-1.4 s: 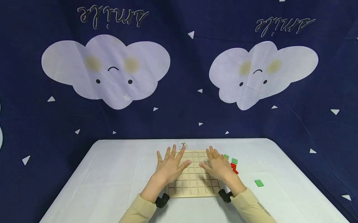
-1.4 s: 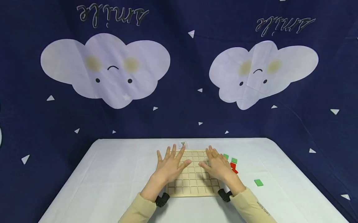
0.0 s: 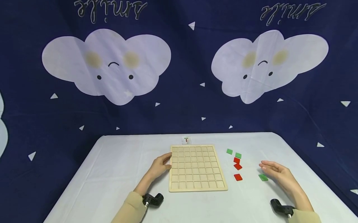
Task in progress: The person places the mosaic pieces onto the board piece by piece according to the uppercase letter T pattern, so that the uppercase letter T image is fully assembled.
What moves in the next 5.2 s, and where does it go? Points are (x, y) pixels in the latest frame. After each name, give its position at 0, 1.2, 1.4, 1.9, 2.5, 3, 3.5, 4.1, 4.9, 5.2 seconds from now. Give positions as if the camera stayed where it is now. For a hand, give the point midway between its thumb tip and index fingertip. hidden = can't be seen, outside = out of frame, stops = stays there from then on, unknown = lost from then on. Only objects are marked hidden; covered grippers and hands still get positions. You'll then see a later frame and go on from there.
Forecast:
green square tile: (263, 178) (262, 174) (265, 167) (253, 149) (221, 141) (200, 144) (188, 145) (187, 152) stops
right hand: (263, 165) (263, 173) (266, 166) (255, 149) (222, 141) (202, 144) (190, 144) (188, 151) (187, 153) (188, 148)

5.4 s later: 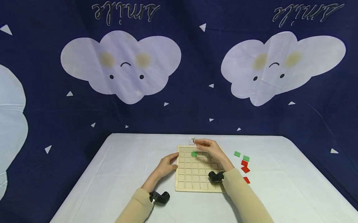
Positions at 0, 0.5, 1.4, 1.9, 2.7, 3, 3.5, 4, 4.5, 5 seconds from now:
green square tile: (246, 159) (246, 159) (246, 159) (246, 158) (241, 147) (230, 144) (213, 144) (201, 146) (200, 152) (200, 154)
right hand: (197, 144) (221, 139) (252, 156) (250, 158) (245, 147) (233, 143) (216, 143) (204, 145) (202, 151) (202, 153)

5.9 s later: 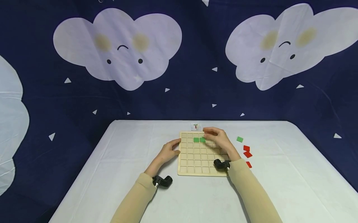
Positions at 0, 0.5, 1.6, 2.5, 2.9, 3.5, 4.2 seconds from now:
green square tile: (240, 139) hidden (239, 139) (236, 130) (225, 130) (211, 131) (208, 140)
right hand: (205, 132) (226, 127) (242, 139) (238, 129) (227, 129) (214, 131) (210, 138)

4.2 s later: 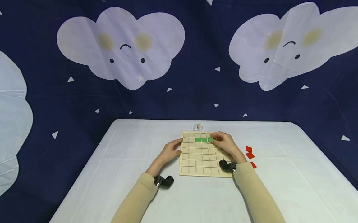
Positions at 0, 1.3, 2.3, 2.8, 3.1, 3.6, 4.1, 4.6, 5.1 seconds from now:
red square tile: (249, 149) (249, 149) (249, 149) (249, 149) (249, 141) (230, 136) (211, 133) (205, 136) (205, 143)
right hand: (212, 138) (248, 132) (253, 147) (252, 148) (252, 142) (233, 135) (214, 132) (207, 135) (207, 142)

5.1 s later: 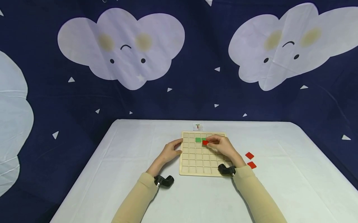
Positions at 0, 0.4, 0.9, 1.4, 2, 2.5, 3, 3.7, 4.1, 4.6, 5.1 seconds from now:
red square tile: (249, 155) (249, 155) (249, 155) (249, 155) (249, 155) (249, 155) (249, 155) (246, 153) (248, 148) (238, 139) (217, 139)
right hand: (207, 142) (207, 144) (207, 144) (211, 133) (245, 134) (252, 146) (251, 151) (249, 153) (251, 148) (242, 139) (221, 139)

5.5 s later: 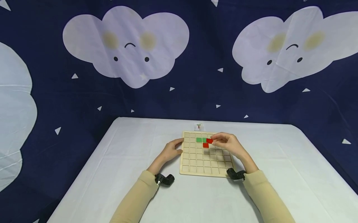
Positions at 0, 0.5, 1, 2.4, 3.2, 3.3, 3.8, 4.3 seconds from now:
red square tile: (210, 141) (207, 149) stops
red square tile: (252, 167) (252, 167) (252, 167) (252, 167) (252, 167) (252, 167) (253, 163) (237, 148)
right hand: (213, 141) (210, 148) (209, 151) (245, 149) (254, 166) (254, 167) (255, 163) (239, 149)

